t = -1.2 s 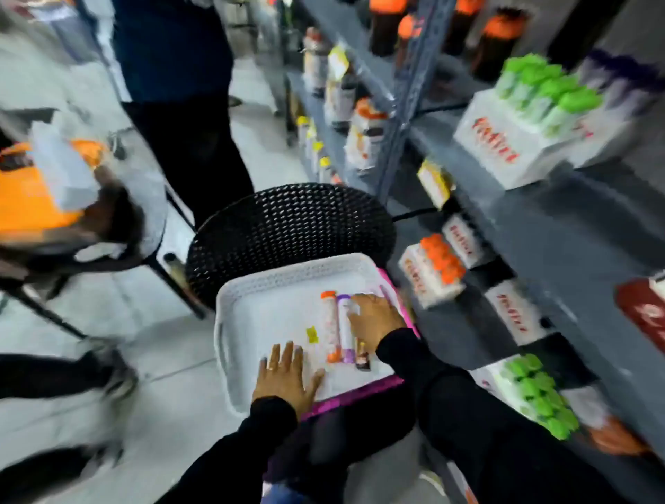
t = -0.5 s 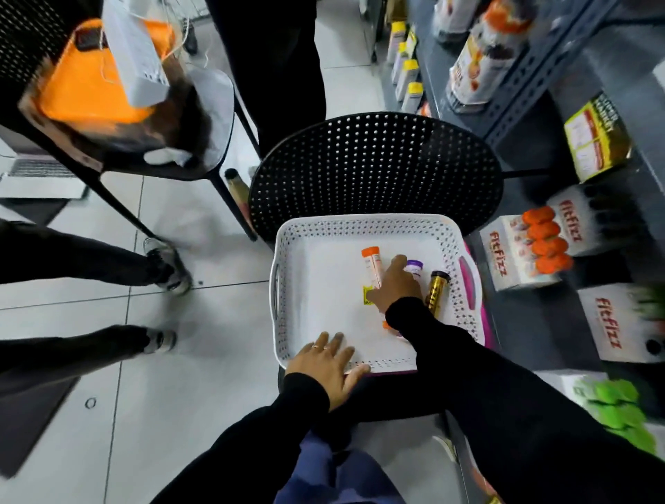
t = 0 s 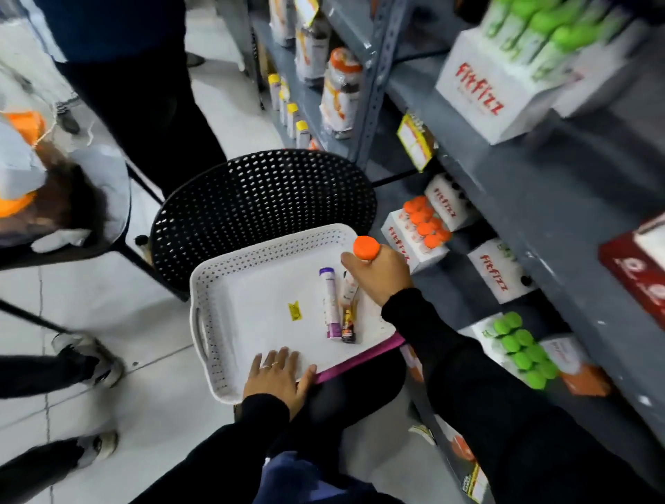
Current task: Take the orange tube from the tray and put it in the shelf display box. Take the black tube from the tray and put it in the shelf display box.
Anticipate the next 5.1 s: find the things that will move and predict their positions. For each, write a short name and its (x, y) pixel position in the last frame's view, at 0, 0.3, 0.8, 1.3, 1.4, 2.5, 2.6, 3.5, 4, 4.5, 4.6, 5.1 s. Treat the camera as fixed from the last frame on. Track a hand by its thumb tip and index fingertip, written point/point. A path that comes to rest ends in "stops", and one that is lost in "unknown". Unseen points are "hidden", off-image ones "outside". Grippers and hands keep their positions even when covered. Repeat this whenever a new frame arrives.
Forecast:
orange-capped tube: (356, 270) (437, 288) outside outside outside hidden hidden hidden outside stops
black and gold tube: (349, 317) (349, 317) (349, 317) (349, 317) (349, 317) (349, 317) (349, 317) (390, 304) outside outside outside outside
left hand: (319, 367)/(299, 346) (394, 328)/(371, 322) (652, 373)/(595, 313) (612, 349)/(624, 306) (613, 351)/(627, 307) (369, 341)/(353, 328) (344, 351)/(327, 354) (340, 362)/(321, 375) (592, 338)/(550, 306) outside outside outside
right hand: (345, 256)/(358, 266) (456, 288)/(454, 282) outside outside outside (403, 257)/(402, 242) (366, 267)/(367, 257) (389, 287)/(392, 287) outside outside outside outside

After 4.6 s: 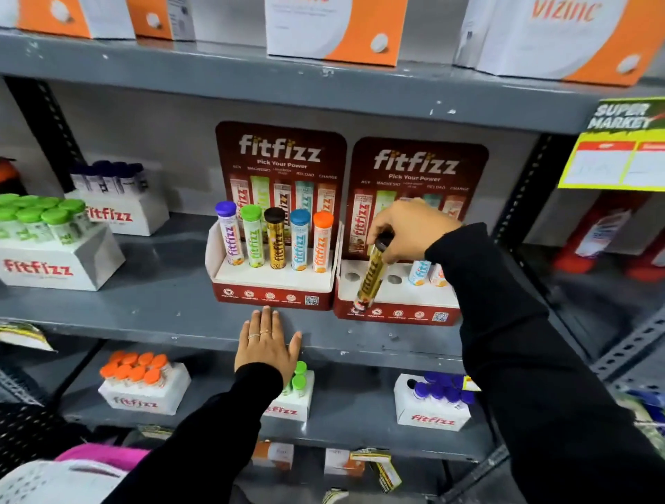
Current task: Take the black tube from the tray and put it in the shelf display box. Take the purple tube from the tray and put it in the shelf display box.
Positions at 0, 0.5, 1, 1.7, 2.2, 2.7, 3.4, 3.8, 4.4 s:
black and gold tube: (372, 273) (402, 257) (397, 254) hidden hidden hidden (381, 259) stops
purple-capped tube: outside outside outside outside outside outside (209, 367) (307, 271) (357, 234)
left hand: (296, 329)/(272, 305) (298, 328)/(274, 305) (299, 328)/(275, 304) (127, 498)/outside outside outside (175, 427)/(160, 435) (273, 335)/(253, 335) (284, 334)/(264, 308)
right hand: (384, 255)/(373, 246) (420, 233)/(400, 236) (415, 235)/(406, 226) (125, 402)/(111, 407) outside outside (205, 344)/(202, 347) (298, 237)/(307, 235) (364, 182)/(371, 186)

